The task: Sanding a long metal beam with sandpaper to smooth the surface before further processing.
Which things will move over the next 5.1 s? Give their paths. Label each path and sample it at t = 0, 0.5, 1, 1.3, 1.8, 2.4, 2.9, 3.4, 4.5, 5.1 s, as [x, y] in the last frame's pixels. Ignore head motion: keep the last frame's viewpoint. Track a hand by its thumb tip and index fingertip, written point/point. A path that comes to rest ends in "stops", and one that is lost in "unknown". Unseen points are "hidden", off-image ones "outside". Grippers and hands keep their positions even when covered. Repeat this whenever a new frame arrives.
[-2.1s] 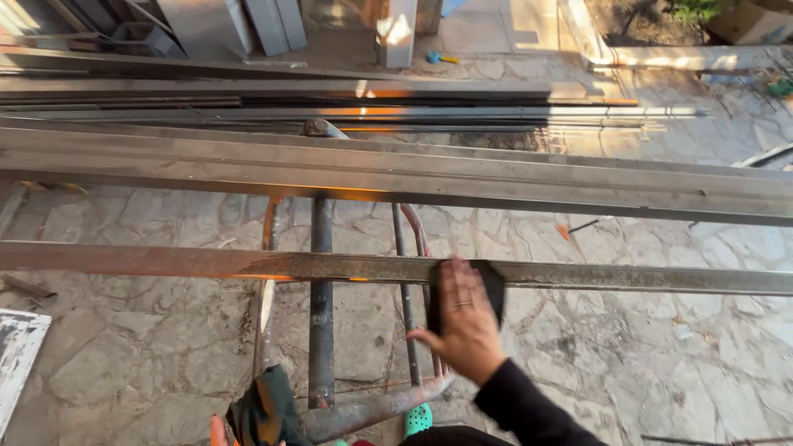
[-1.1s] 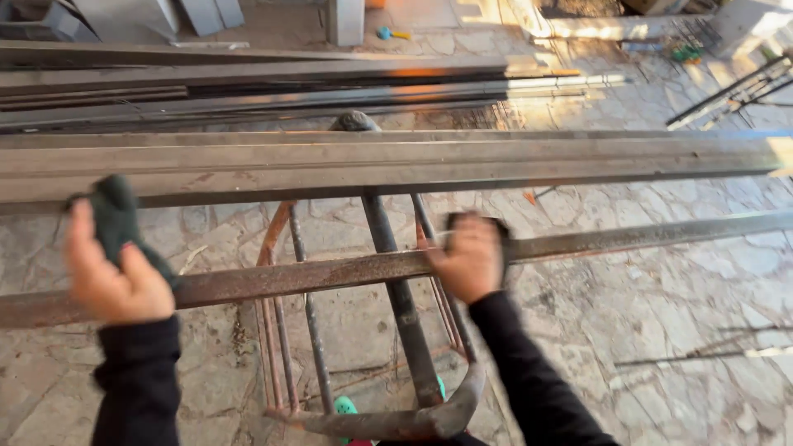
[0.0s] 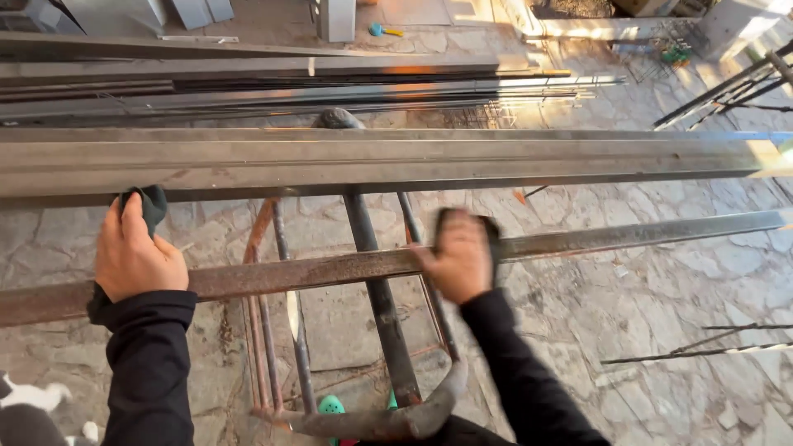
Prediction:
dark sandpaper sheet: [467, 243] [455, 278] [520, 254] [466, 273] [464, 251] [408, 265] [445, 279] [453, 247] [511, 240] [480, 269]
right hand: [409, 244]/[448, 210] [397, 306]/[441, 245] [479, 269]/[513, 227] [412, 302]/[449, 246] [412, 273]/[456, 222] [346, 290]/[391, 232] [385, 313]/[434, 252] [393, 259]/[439, 219] [464, 227]/[492, 229] [438, 283]/[483, 235]

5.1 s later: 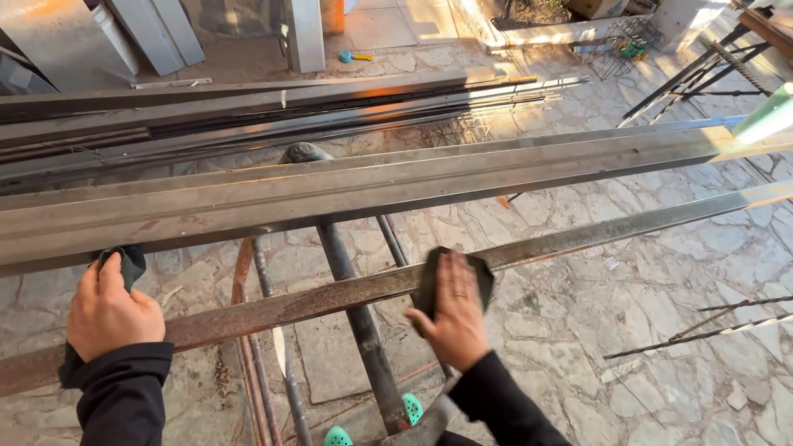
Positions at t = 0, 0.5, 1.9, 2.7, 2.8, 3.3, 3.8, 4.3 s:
dark sandpaper sheet: [454, 281] [514, 262] [534, 237] [469, 266] [402, 275] [374, 308] [382, 281] [454, 275]
dark green cloth: [124, 266] [120, 266] [119, 265] [128, 267] [138, 269] [146, 278] [149, 276] [154, 273]
left hand: [122, 295]/[115, 257] [119, 296]/[112, 256] [112, 281]/[110, 249] [135, 291]/[124, 256] [136, 286]/[132, 258] [146, 288]/[145, 268] [152, 285]/[151, 264] [152, 285]/[154, 266]
right hand: [414, 300]/[452, 247] [468, 282]/[504, 242] [473, 249]/[505, 249] [410, 272]/[445, 241] [353, 292]/[395, 251] [327, 318]/[365, 276] [332, 298]/[366, 260] [391, 270]/[402, 251]

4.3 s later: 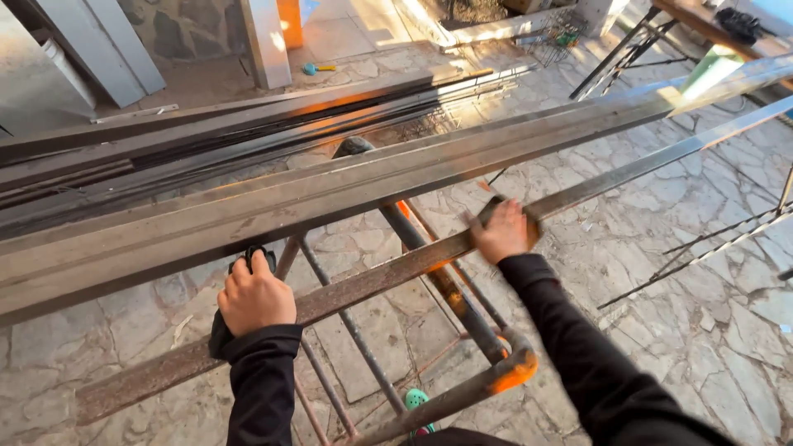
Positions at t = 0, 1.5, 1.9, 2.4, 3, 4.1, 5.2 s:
dark sandpaper sheet: [507, 224] [484, 214] [471, 221] [470, 254] [459, 251] [465, 217] [497, 228]
right hand: [448, 233]/[457, 214] [446, 237]/[457, 209] [432, 253]/[452, 209] [443, 298]/[448, 234] [420, 290]/[435, 228] [425, 241]/[443, 204] [450, 264]/[471, 213]

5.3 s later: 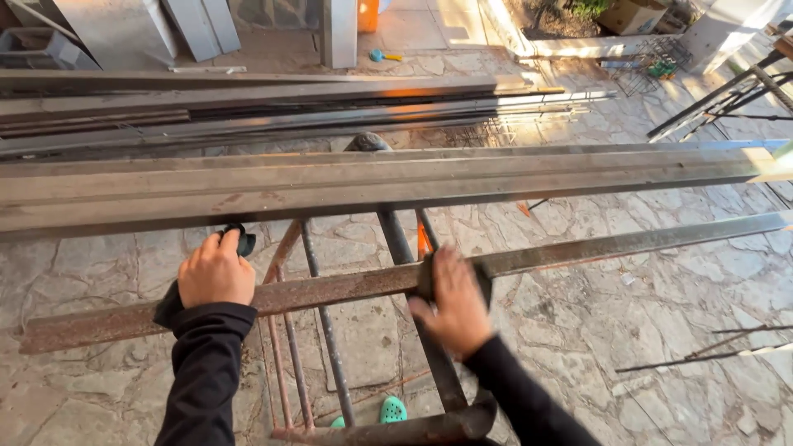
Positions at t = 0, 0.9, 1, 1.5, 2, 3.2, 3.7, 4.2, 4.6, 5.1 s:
dark sandpaper sheet: [454, 282] [448, 276] [446, 278] [452, 290] [452, 264] [444, 292] [492, 269] [469, 249] [483, 256] [485, 285]
right hand: [407, 312]/[441, 255] [402, 312]/[435, 257] [395, 316]/[430, 257] [410, 337]/[442, 266] [404, 316]/[433, 250] [411, 328]/[437, 265] [446, 296]/[474, 249] [433, 281]/[458, 233] [448, 287]/[473, 238] [454, 322]/[482, 260]

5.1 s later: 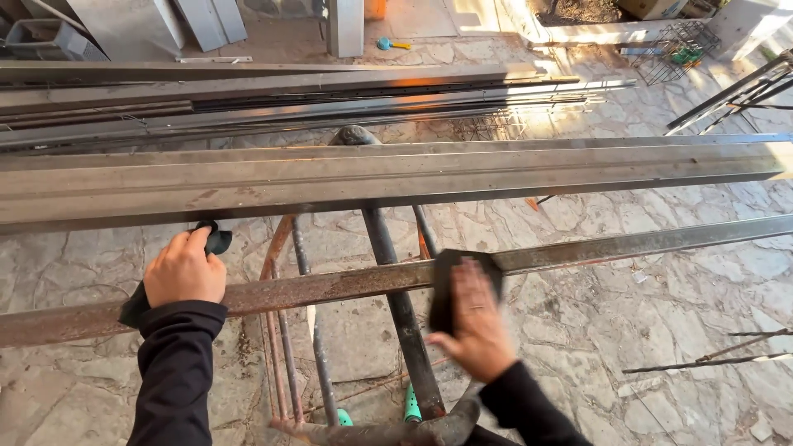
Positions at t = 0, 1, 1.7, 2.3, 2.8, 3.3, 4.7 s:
dark sandpaper sheet: [466, 286] [474, 246] [461, 256] [464, 295] [519, 259] [514, 247] [432, 274]
right hand: [432, 325]/[465, 260] [432, 273]/[455, 237] [398, 292]/[440, 236] [421, 334]/[459, 266] [458, 290]/[501, 238] [464, 267]/[500, 239] [374, 320]/[411, 249]

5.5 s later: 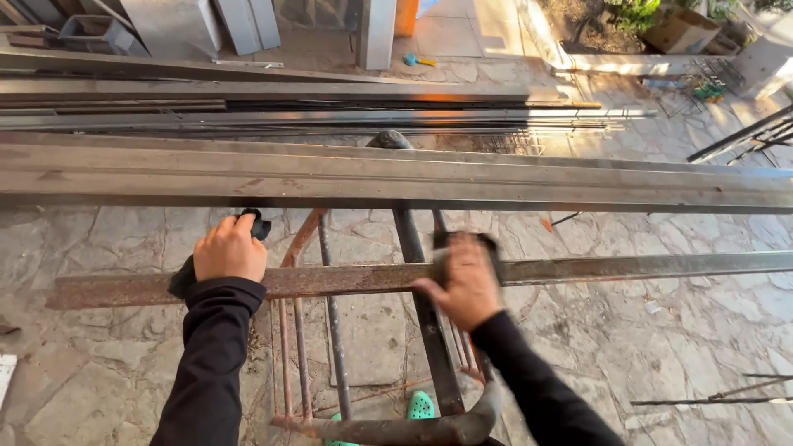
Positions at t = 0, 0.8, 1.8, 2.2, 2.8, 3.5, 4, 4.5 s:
dark sandpaper sheet: [466, 259] [446, 264] [525, 259] [538, 256] [530, 281] [521, 284] [596, 266] [607, 250]
dark green cloth: [253, 227] [250, 224] [251, 227] [253, 226] [251, 227] [243, 224] [239, 225] [227, 229]
left hand: [250, 240]/[248, 217] [250, 240]/[250, 218] [240, 239]/[246, 214] [241, 240]/[247, 214] [239, 239]/[243, 215] [232, 238]/[235, 213] [225, 241]/[229, 213] [217, 231]/[224, 206]
right hand: [410, 293]/[450, 238] [395, 298]/[438, 243] [467, 274]/[510, 238] [481, 269]/[522, 233] [486, 299]/[531, 254] [484, 311]/[525, 255] [541, 285]/[582, 245] [559, 252]/[591, 231]

